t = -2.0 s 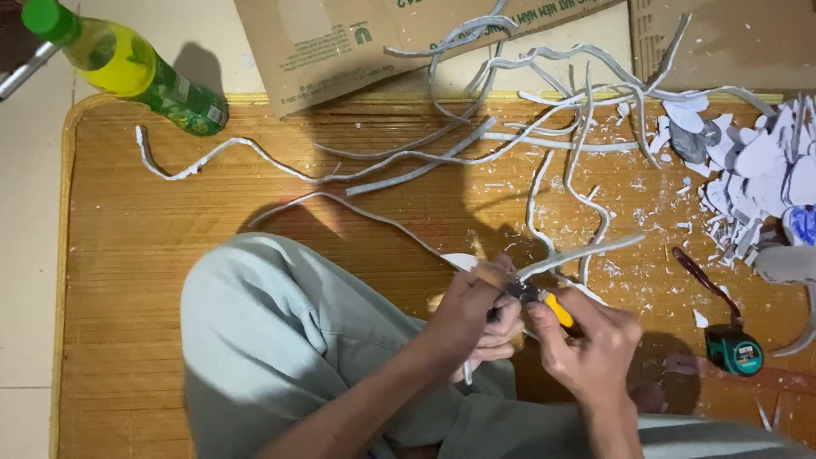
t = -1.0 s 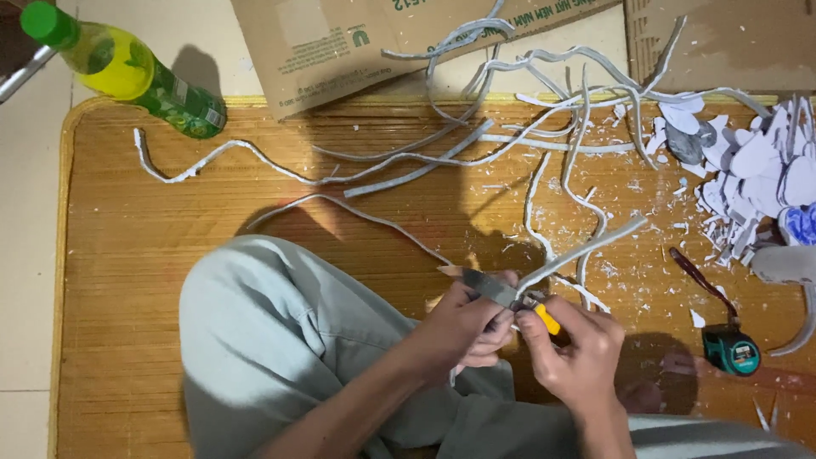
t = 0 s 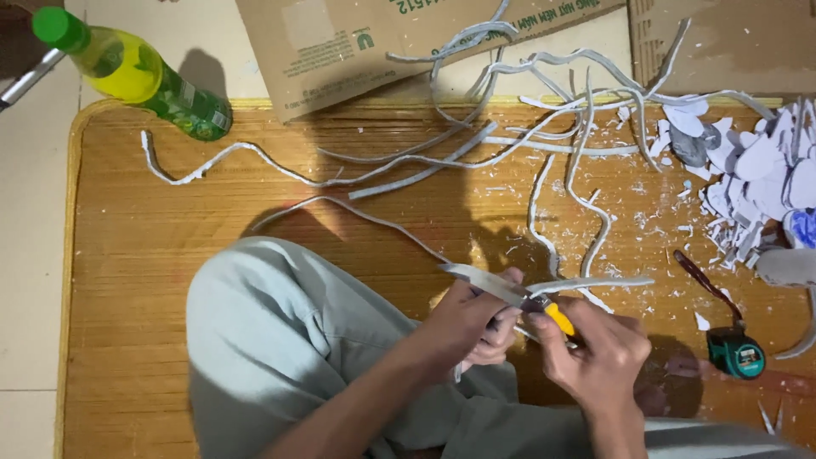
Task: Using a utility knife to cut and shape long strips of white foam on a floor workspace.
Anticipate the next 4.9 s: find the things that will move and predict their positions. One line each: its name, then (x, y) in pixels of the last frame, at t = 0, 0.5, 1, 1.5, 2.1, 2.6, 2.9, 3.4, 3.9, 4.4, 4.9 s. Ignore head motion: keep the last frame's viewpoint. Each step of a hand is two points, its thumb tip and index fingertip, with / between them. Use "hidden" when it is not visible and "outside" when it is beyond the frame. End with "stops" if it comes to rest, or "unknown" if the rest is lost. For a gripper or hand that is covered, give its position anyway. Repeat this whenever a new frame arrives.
yellow-handled knife: (528, 301) (517, 291) (506, 282) (510, 287) (516, 291) (515, 293) (512, 292) (504, 295) (497, 277) (489, 293) (493, 291)
short white foam strip: (533, 289) (436, 254) (509, 269) (521, 278) (514, 276) (525, 280) (528, 284) (515, 274) (502, 281) (499, 285) (503, 291)
left hand: (514, 283)/(510, 315) (411, 241)/(401, 292) (492, 268)/(501, 298) (509, 283)/(513, 308) (503, 272)/(489, 317) (512, 286)/(518, 307) (518, 301)/(525, 309) (510, 286)/(518, 300) (499, 272)/(516, 255) (495, 267)/(504, 282) (497, 266)/(509, 292)
right hand: (539, 308)/(553, 303) (707, 348)/(737, 329) (519, 301)/(518, 311) (521, 298)/(534, 322) (530, 299)/(543, 303) (522, 308)/(527, 317) (521, 306)/(526, 316) (514, 315)/(526, 340) (516, 301)/(517, 325) (498, 311)/(506, 325) (499, 309)/(503, 324)

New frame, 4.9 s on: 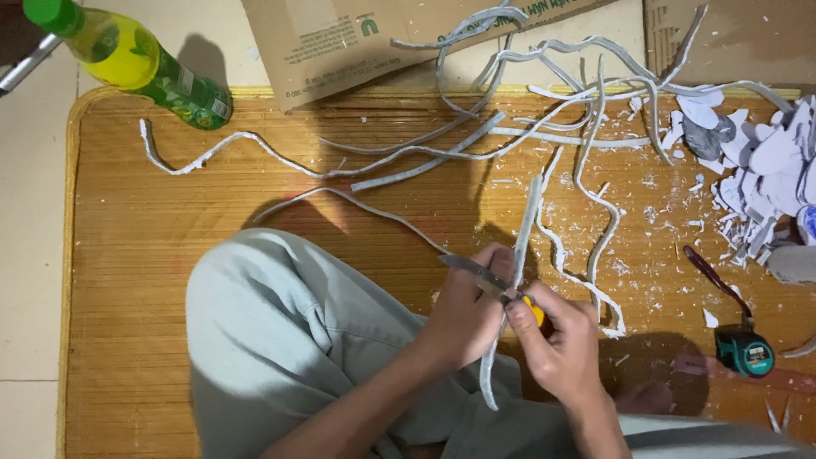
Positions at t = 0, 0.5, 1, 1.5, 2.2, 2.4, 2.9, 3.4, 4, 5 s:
yellow-handled knife: (502, 288) (505, 294) (509, 284) (521, 289) (515, 288) (516, 288) (514, 289) (511, 292) hidden hidden
left hand: (509, 263)/(519, 289) (513, 261)/(523, 287) (513, 283)/(517, 293) (523, 280)/(526, 292) (519, 298)/(530, 308) (522, 282)/(527, 305) (503, 261)/(509, 291) (509, 292)/(516, 309) (506, 263)/(510, 296) (513, 270)/(527, 296)
right hand: (509, 307)/(513, 322) (512, 309)/(519, 321) (515, 299)/(523, 315) (525, 306)/(524, 317) (521, 305)/(526, 320) (523, 306)/(523, 316) (528, 308)/(532, 319) (520, 306)/(527, 319) (599, 276)/(595, 297) (552, 299)/(548, 313)

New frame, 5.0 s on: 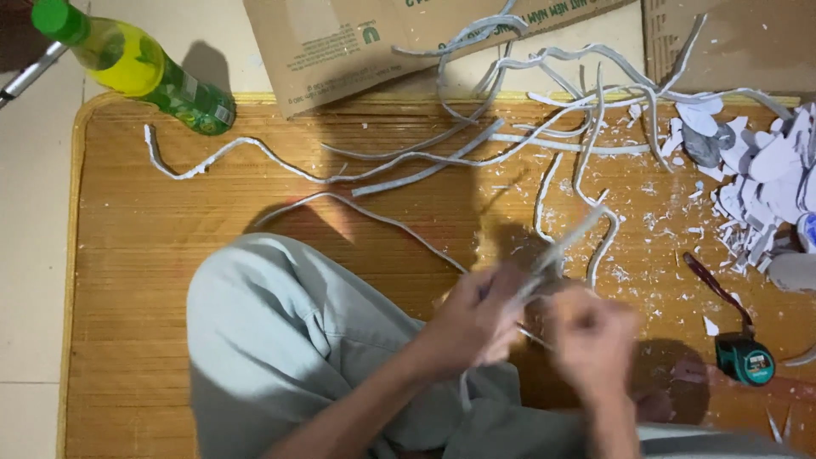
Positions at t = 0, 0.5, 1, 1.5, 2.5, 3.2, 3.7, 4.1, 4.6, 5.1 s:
yellow-handled knife: hidden (512, 278) (513, 281) (514, 284) (588, 262) (519, 260) (528, 266) stops
short white foam strip: (520, 295) (513, 268) (522, 284) (515, 278) (519, 298) (527, 263) (532, 265) (519, 270) (524, 261) (513, 254)
left hand: (513, 273)/(527, 299) (505, 270)/(517, 278) (515, 266)/(516, 303) (513, 260)/(520, 302) (529, 274)/(523, 312) (519, 267)/(505, 302) (513, 276)/(524, 315) (506, 287)/(509, 304) (514, 274)/(531, 289) (509, 261)/(517, 284)
right hand: (552, 302)/(548, 317) (524, 294)/(534, 317) (537, 298)/(535, 295) (523, 297)/(528, 319) (557, 275)/(555, 285) (532, 279)/(534, 309) (540, 282)/(549, 322) (611, 266)/(597, 304) (532, 279)/(542, 317) (546, 279)/(543, 314)

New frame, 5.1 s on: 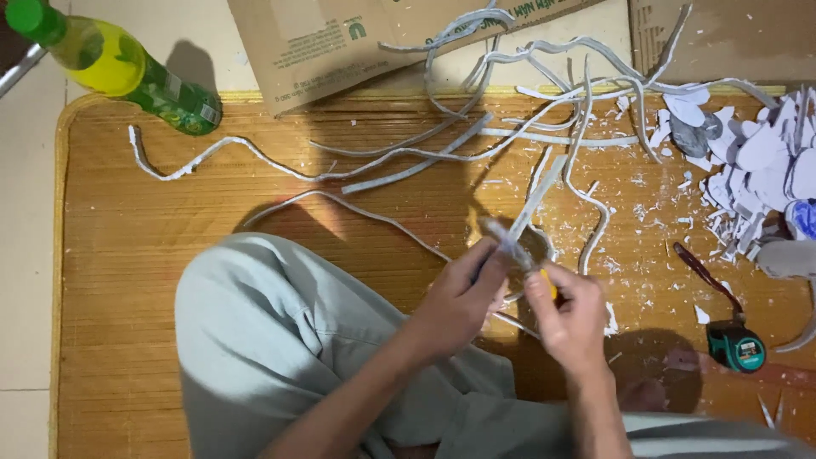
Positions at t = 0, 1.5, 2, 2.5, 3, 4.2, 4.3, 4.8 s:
yellow-handled knife: (520, 255) (734, 240) (522, 250) (523, 248) (513, 254) (504, 245) (505, 246) (498, 248)
short white foam strip: (505, 247) (479, 243) (518, 245) (519, 247) (514, 247) (495, 236) (496, 237) (490, 244)
left hand: (501, 254)/(509, 277) (468, 253)/(467, 277) (508, 256)/(508, 283) (510, 262)/(508, 274) (505, 262)/(513, 279) (489, 248)/(503, 261) (489, 249)/(509, 262) (482, 250)/(491, 266)
right hand: (538, 272)/(536, 307) (707, 264)/(669, 287) (533, 268)/(526, 302) (535, 262)/(539, 300) (520, 270)/(527, 297) (518, 262)/(524, 299) (515, 265)/(522, 301) (504, 272)/(514, 301)

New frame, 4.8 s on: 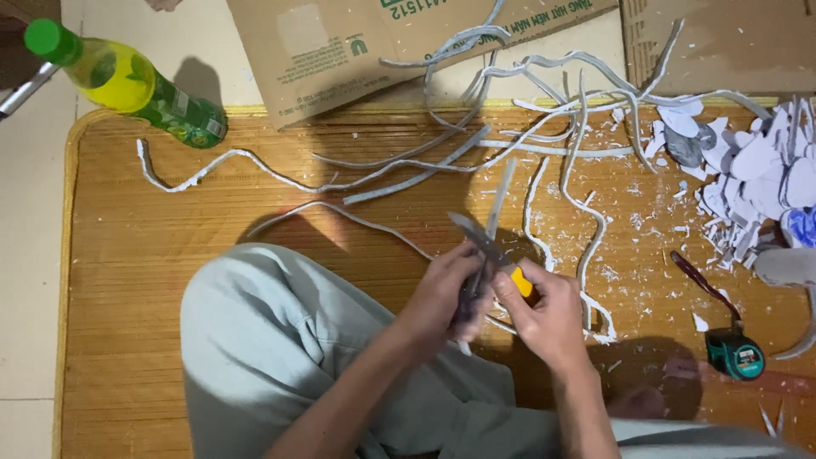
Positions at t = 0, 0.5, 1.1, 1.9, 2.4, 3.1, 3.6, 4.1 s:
yellow-handled knife: (495, 254) (509, 263) (598, 271) (521, 290) (512, 291) (518, 285) (524, 279) (527, 281)
short white foam strip: (486, 250) (507, 266) (500, 294) (517, 277) stops
left hand: (479, 256)/(488, 272) (497, 274)/(496, 300) (497, 294)/(496, 323) (507, 281)/(516, 312) (510, 284)/(510, 313) (508, 288)/(506, 312) (506, 286)/(504, 310) (506, 280)/(505, 308)
right hand: (501, 277)/(511, 305) (503, 283)/(514, 310) (574, 265)/(575, 266) (512, 276)/(513, 278) (508, 286)/(514, 273) (525, 288)/(529, 272) (536, 280)/(534, 270) (541, 277)/(541, 265)

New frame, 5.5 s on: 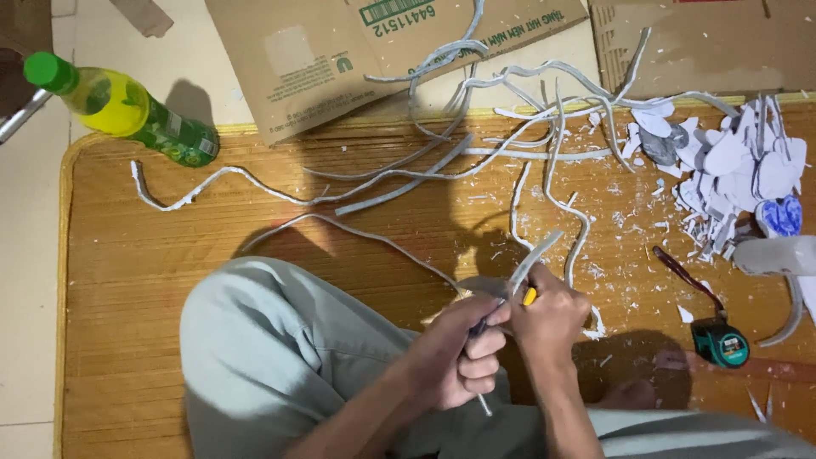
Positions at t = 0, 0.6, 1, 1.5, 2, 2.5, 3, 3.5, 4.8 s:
yellow-handled knife: (507, 291) (537, 278) (492, 300) (497, 295) (497, 291) (508, 291) (498, 288) (494, 295) (533, 326)
short white foam strip: (502, 303) (492, 285) (493, 283) (495, 285) (493, 286) (498, 288) (493, 280) (505, 289) (518, 308)
left hand: (493, 302)/(486, 323) (488, 297)/(492, 296) (489, 304)/(493, 311) (495, 308)/(505, 302) (484, 279)/(494, 308) (497, 289)/(501, 301) (490, 286)/(492, 311) (501, 293)/(502, 318) (510, 325)/(519, 324)
right hand: (523, 282)/(525, 277) (513, 275)/(510, 286) (484, 290)/(487, 308) (493, 285)/(493, 295) (494, 292)/(510, 271) (504, 285)/(517, 266) (503, 289)/(511, 272) (502, 285)/(511, 275) (537, 326)/(535, 322)

